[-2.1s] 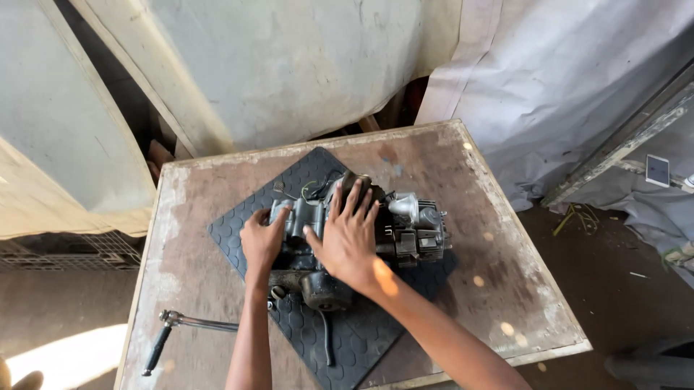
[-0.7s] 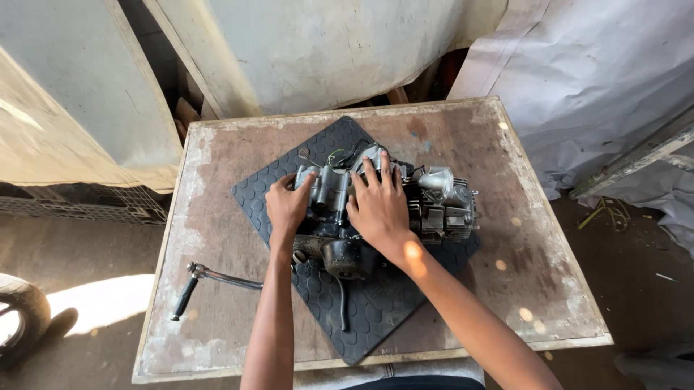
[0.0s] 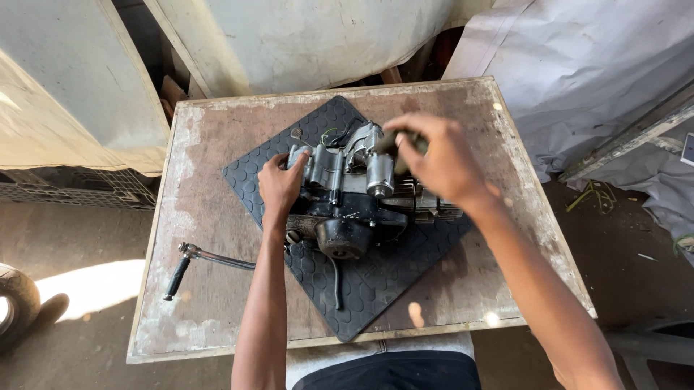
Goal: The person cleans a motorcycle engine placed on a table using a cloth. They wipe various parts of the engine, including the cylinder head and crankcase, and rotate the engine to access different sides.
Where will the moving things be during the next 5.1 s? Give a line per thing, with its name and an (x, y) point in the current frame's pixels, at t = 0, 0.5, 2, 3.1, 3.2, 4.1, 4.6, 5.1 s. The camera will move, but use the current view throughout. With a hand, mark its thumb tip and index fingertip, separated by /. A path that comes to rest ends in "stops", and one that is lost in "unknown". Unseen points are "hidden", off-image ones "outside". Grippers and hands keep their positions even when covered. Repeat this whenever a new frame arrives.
olive-brown cleaning cloth: (399, 146) (409, 149) (380, 158) (380, 131) (382, 144) (392, 172) (383, 173) (379, 181)
left hand: (307, 151)/(288, 155) (308, 154)/(289, 158) (371, 142)/(374, 150) (380, 141)/(365, 119) (383, 156)/(371, 129) (411, 189)/(402, 149) (384, 162)/(353, 142) (374, 156)/(364, 143)
right hand: (397, 140)/(380, 133) (408, 155)/(419, 154) (377, 164)/(374, 114) (420, 148)/(400, 129) (418, 149)/(400, 130) (417, 141)/(407, 118) stops

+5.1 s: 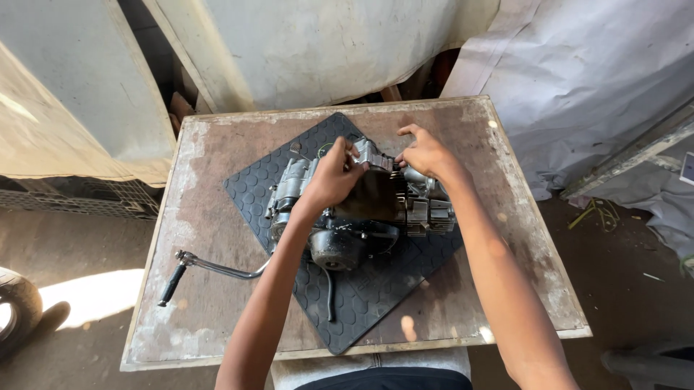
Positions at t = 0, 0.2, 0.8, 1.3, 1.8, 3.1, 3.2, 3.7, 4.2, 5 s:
olive-brown cleaning cloth: (371, 193) (381, 169) (362, 151) (362, 170) (363, 166) (363, 154) (363, 155) (359, 163) (364, 173) (368, 158)
left hand: (366, 168)/(357, 156) (392, 135)/(388, 127) (386, 159)/(377, 135) (394, 197)/(375, 159) (393, 198)/(378, 155) (392, 188)/(382, 145) (392, 189)/(380, 147) (404, 192)/(379, 153) (391, 216)/(378, 170) (403, 180)/(391, 158)
right hand: (407, 157)/(397, 135) (407, 156)/(398, 134) (402, 128)/(394, 118) (436, 165)/(409, 149) (425, 173)/(407, 146) (415, 172)/(406, 163) (415, 173)/(406, 162) (421, 174)/(406, 162) (434, 176)/(410, 159) (430, 180)/(413, 168)

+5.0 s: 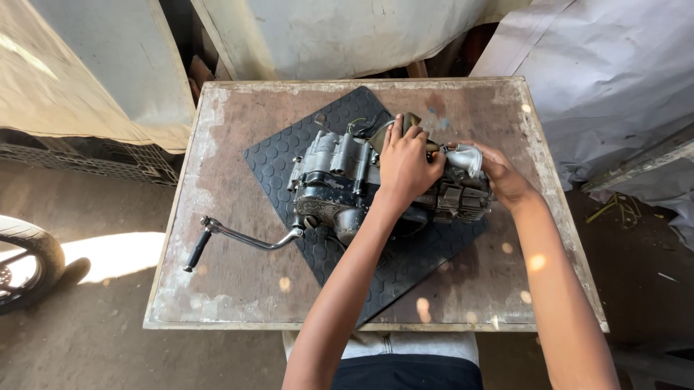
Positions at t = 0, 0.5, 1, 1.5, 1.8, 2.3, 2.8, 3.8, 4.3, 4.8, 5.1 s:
olive-brown cleaning cloth: (401, 133) (421, 139) (411, 134) (406, 132) (409, 133) (400, 134) (399, 133) (398, 133) (399, 132) (399, 141) (403, 133)
left hand: (437, 159)/(425, 136) (448, 167)/(438, 150) (443, 158)/(408, 118) (447, 154)/(401, 120) (446, 154)/(405, 119) (432, 154)/(395, 124) (440, 150)/(395, 121) (437, 149)/(395, 122) (438, 148)/(396, 121) (436, 160)/(402, 127) (445, 155)/(413, 121)
right hand: (469, 159)/(449, 147) (494, 174)/(465, 156) (492, 175)/(469, 156) (489, 175)/(468, 161) (494, 178)/(475, 163) (514, 167)/(485, 144) (504, 187)/(484, 172) (525, 177)/(495, 170) (504, 159)/(496, 160) (493, 145)/(479, 151) (477, 149)/(466, 156)

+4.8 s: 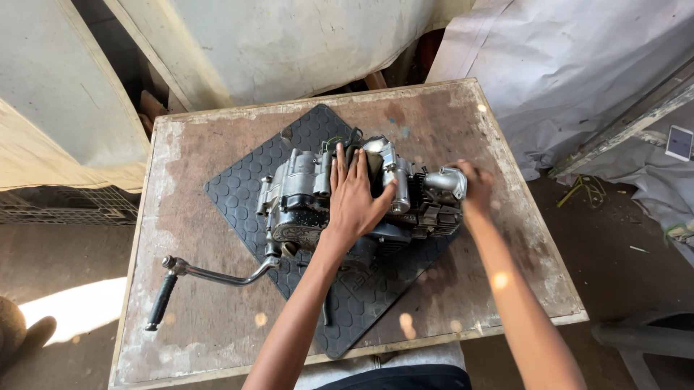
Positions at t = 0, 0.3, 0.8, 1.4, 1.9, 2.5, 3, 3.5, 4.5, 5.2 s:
olive-brown cleaning cloth: (360, 167) (364, 158) (366, 149) (378, 148) (377, 160) (384, 159) (378, 164) (379, 148) (363, 151) (356, 212)
left hand: (399, 183)/(362, 152) (408, 176)/(373, 144) (398, 157)/(362, 140) (408, 168)/(382, 132) (415, 181)/(388, 143) (409, 184)/(388, 141) (406, 189)/(381, 148) (410, 161)/(378, 132) (391, 150)/(355, 140) (402, 241)/(364, 197)
right hand: (454, 158)/(442, 164) (439, 164)/(430, 171) (440, 167)/(432, 176) (445, 166)/(437, 175) (446, 166)/(436, 176) (444, 168)/(436, 178) (438, 173)/(434, 181) (445, 173)/(437, 182) (443, 170)/(436, 176) (440, 177)/(434, 175)

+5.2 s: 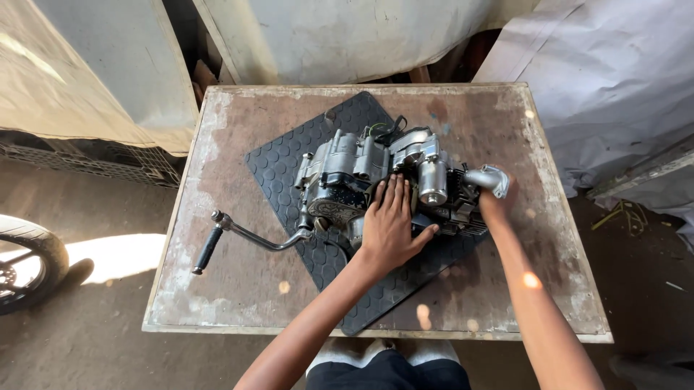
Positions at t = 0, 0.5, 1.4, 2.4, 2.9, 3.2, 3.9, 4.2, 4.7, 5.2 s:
olive-brown cleaning cloth: (395, 195) (404, 199) (371, 155) (364, 155) (362, 169) (371, 156) (369, 154) (369, 180) (351, 143) (343, 158)
left hand: (438, 228)/(404, 182) (443, 242)/(417, 197) (386, 167)/(371, 144) (407, 185)/(383, 152) (409, 211)/(387, 165) (414, 191)/(392, 151) (406, 173)/(388, 156) (397, 210)/(382, 166) (384, 148)/(350, 129) (352, 148)/(352, 146)

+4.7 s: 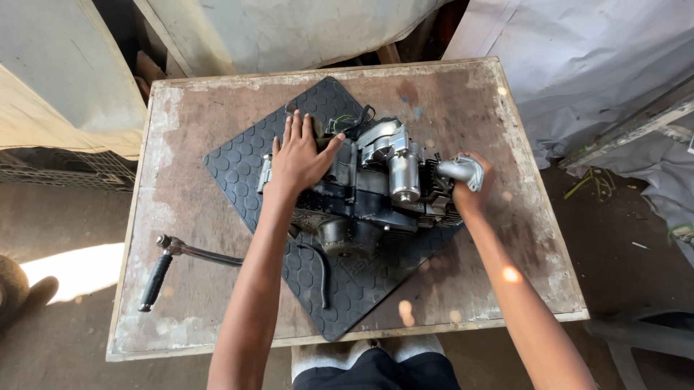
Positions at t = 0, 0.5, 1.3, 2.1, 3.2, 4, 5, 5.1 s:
olive-brown cleaning cloth: (309, 134) (297, 154) (299, 145) (298, 144) (302, 134) (299, 142) (287, 157) (286, 157)
left hand: (345, 139)/(307, 117) (304, 143)/(308, 139) (307, 162)/(316, 132) (319, 152)/(313, 118) (339, 157)/(302, 113) (350, 161)/(310, 120) (355, 181)/(322, 122) (356, 186)/(324, 121)

